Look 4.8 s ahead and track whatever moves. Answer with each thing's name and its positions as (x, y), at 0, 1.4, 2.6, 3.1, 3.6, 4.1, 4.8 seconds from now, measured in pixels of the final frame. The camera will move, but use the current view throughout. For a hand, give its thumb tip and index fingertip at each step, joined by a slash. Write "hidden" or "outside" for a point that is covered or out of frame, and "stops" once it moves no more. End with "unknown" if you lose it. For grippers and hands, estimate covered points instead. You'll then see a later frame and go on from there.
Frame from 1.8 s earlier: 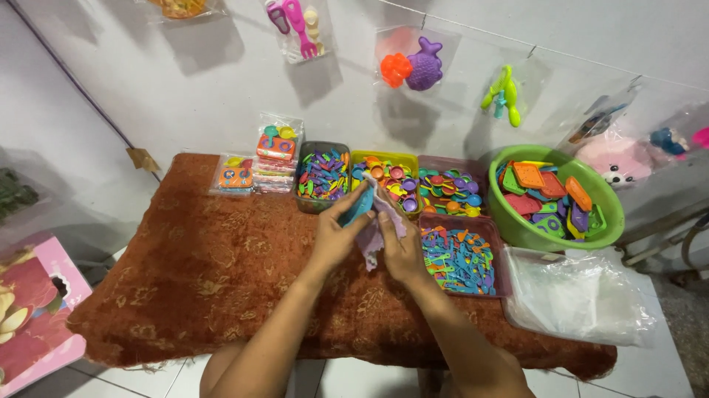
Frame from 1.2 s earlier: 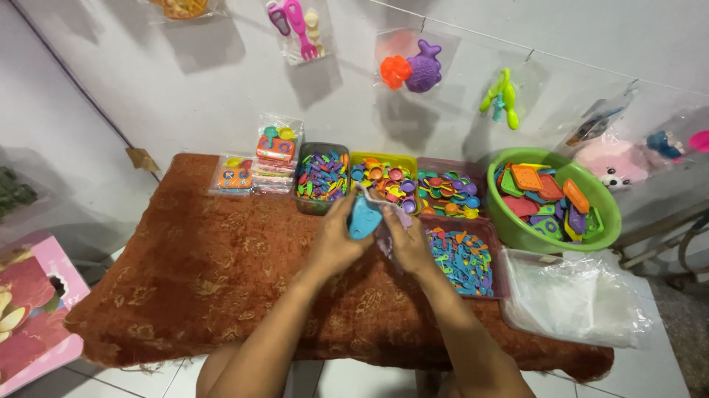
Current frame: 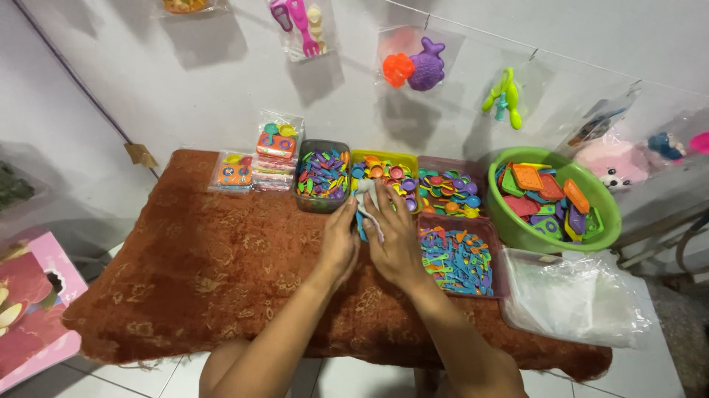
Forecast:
blue toy stove: (361, 222) (360, 227) (351, 225) (351, 211) (357, 226) (358, 224) (360, 217)
purple cleaning cloth: (371, 210) (370, 207) (363, 216) (378, 232) (369, 215) (370, 219) (373, 209)
left hand: (353, 201)/(363, 192) (349, 200)/(361, 208) (342, 194)/(353, 215) (338, 189)/(349, 210) (351, 193)/(357, 217) (347, 196)/(355, 220) (350, 196)/(362, 219)
right hand: (366, 220)/(363, 196) (372, 214)/(358, 197) (361, 229)/(347, 216) (388, 197)/(382, 194) (365, 217)/(355, 199) (367, 219)/(356, 205) (371, 215)/(365, 201)

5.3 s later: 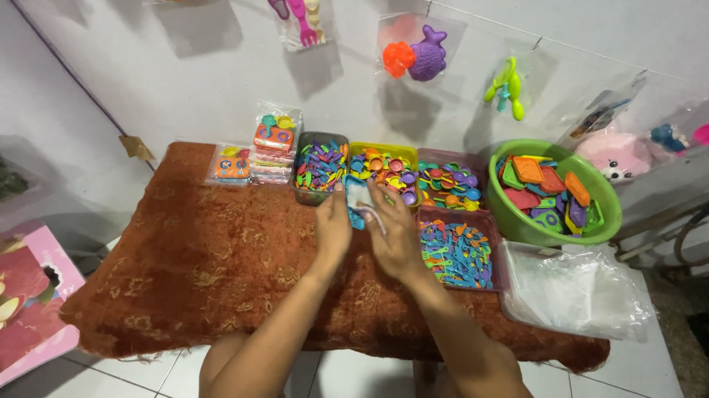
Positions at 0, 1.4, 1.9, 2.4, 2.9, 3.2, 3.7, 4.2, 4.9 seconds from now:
blue toy stove: (354, 203) (355, 209) (344, 198) (343, 203) (344, 201) (343, 201) (342, 200) (339, 198) (345, 197)
purple cleaning cloth: (364, 205) (366, 220) (354, 214) (364, 235) (354, 225) (356, 225) (354, 216) (372, 236) (357, 236)
left hand: (341, 183)/(355, 208) (348, 188)/(360, 208) (333, 181)/(348, 189) (329, 189)/(344, 181) (329, 191)/(344, 189) (331, 190)/(345, 186) (332, 189)/(345, 178) (322, 186)/(332, 177) (326, 185)/(342, 188)
right hand: (371, 210)/(365, 186) (365, 217)/(348, 212) (357, 225)/(341, 213) (370, 206)/(367, 180) (354, 225)/(338, 210) (355, 223)/(338, 209) (352, 222)/(342, 206) (376, 212)/(358, 195) (353, 228)/(333, 219)

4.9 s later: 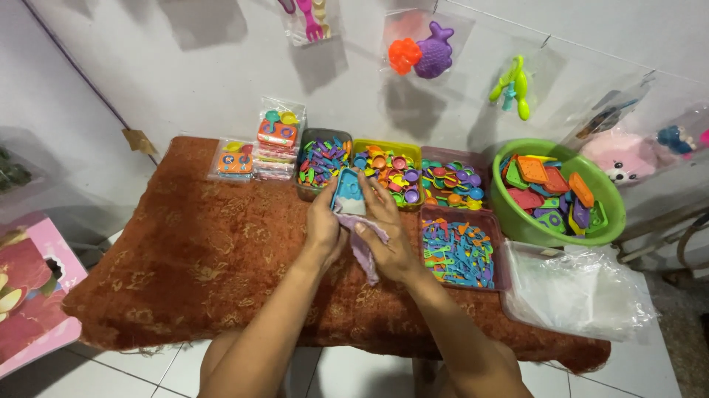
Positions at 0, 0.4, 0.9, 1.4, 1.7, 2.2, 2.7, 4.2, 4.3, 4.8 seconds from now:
blue toy stove: (349, 192) (339, 193) (337, 187) (344, 188) (345, 189) (348, 192) (344, 198) (351, 204) (349, 205) (356, 208)
purple cleaning cloth: (361, 232) (369, 233) (350, 230) (355, 208) (346, 241) (368, 210) (357, 226) (362, 201) (363, 201) (376, 227)
left hand: (330, 179)/(346, 183) (323, 171)/(337, 173) (320, 177)/(328, 168) (321, 176)/(331, 168) (334, 182)/(345, 169) (336, 181)/(348, 166) (337, 186)/(350, 173) (338, 186)/(348, 208) (337, 183)/(348, 207) (342, 186)/(355, 214)
right hand: (358, 224)/(338, 214) (383, 200)/(363, 196) (353, 223)/(338, 213) (361, 213)/(356, 186) (351, 220)/(341, 208) (360, 210)/(355, 200) (358, 217)/(346, 200) (365, 213)/(353, 192) (361, 215)/(352, 192) (384, 196)/(374, 184)

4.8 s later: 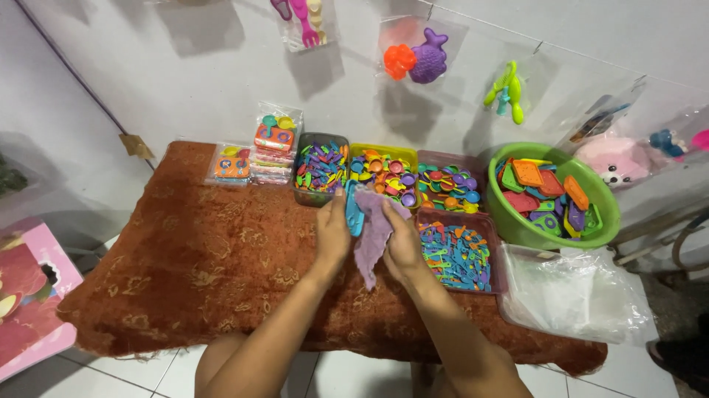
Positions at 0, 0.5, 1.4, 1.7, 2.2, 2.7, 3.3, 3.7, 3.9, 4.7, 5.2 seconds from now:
blue toy stove: (353, 211) (346, 201) (345, 199) (347, 201) (349, 200) (348, 204) (354, 212) (345, 200) (351, 208) (341, 193) (334, 195)
purple cleaning cloth: (373, 230) (360, 220) (365, 239) (387, 206) (357, 215) (360, 226) (367, 203) (386, 221) (364, 200) (352, 234) (381, 224)
left hand: (340, 189)/(352, 217) (330, 183)/(343, 204) (328, 180)/(343, 205) (329, 181)/(346, 202) (336, 189)/(355, 205) (335, 191)/(354, 203) (343, 186)/(354, 208) (328, 185)/(344, 189) (337, 186)/(351, 197) (327, 182)/(341, 188) (322, 178)/(329, 169)
right hand: (381, 199)/(371, 187) (362, 219)/(345, 205) (384, 201)/(371, 195) (390, 202)/(371, 186) (354, 218)/(349, 198) (360, 215)/(352, 198) (365, 209)/(354, 190) (397, 189)/(395, 182) (371, 206)/(364, 189) (354, 226)/(342, 223) (401, 191)/(395, 189)

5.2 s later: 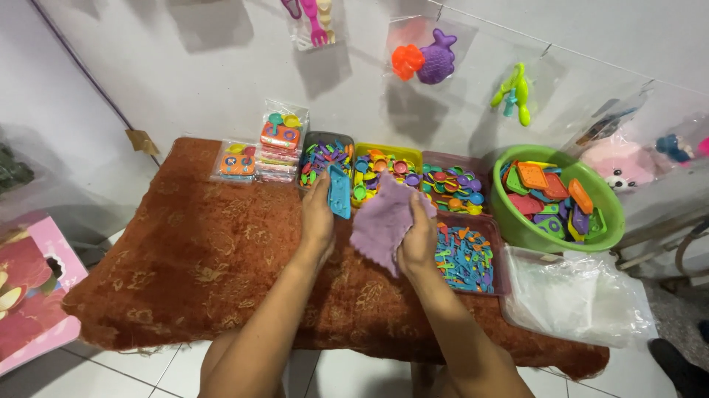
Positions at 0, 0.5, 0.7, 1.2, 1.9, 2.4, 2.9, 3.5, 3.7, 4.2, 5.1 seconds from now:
blue toy stove: (339, 192) (361, 191) (361, 196) (357, 203) (346, 186) (364, 251) (363, 258) (363, 267) stops
purple cleaning cloth: (385, 222) (379, 212) (380, 197) (373, 208) (363, 231) (426, 205) (372, 239) (300, 207) (294, 201) (297, 201) (307, 203)
left hand: (328, 175)/(334, 167) (364, 193)/(349, 185) (368, 202)/(359, 192) (368, 212)/(366, 194) (350, 194)/(343, 184) (358, 242)/(357, 238) (357, 215)/(370, 216) (260, 189)/(277, 186) (257, 191)/(270, 184) (261, 190)/(275, 184) (274, 187)/(289, 184)
right hand: (406, 190)/(400, 188) (384, 203)/(386, 173) (376, 206)/(373, 177) (372, 209)/(364, 181) (362, 217)/(353, 209) (437, 180)/(434, 181) (415, 186)/(403, 184) (432, 181)/(431, 180) (422, 189)/(420, 186) (395, 190)/(398, 186) (389, 178)/(390, 180)

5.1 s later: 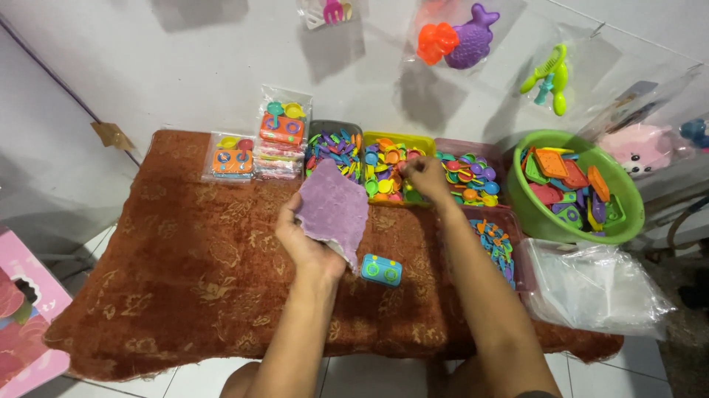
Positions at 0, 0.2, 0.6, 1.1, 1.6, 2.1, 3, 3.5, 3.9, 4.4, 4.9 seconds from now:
purple cleaning cloth: (333, 210) (350, 213) (363, 217) (365, 213) (362, 214) (366, 213) (387, 233) (417, 240) (426, 249) (418, 254) (399, 253)
teal toy frying pan: hidden hidden hidden hidden hidden hidden (381, 217) (404, 224) (424, 229) hidden hidden
pink toy pot: (403, 170) (392, 164) (416, 156) stops
left hand: (297, 195)/(311, 189) (316, 195)/(332, 190) (331, 196)/(344, 191) (339, 199)/(347, 191) (338, 200)/(344, 193) (342, 201)/(347, 193) (370, 212)/(371, 213) (409, 223)/(411, 218) (397, 243)/(407, 213) (414, 240)/(408, 214) (393, 245)/(391, 222)
right hand: (406, 170)/(406, 172) (394, 169)/(396, 167) (425, 179)/(424, 177) (461, 182)/(461, 179) (463, 172)/(460, 171) (462, 172)/(462, 175) (417, 227)/(412, 222) (419, 223)/(425, 227) (444, 222)/(453, 229) (434, 232)/(442, 213) (414, 226)/(415, 222)

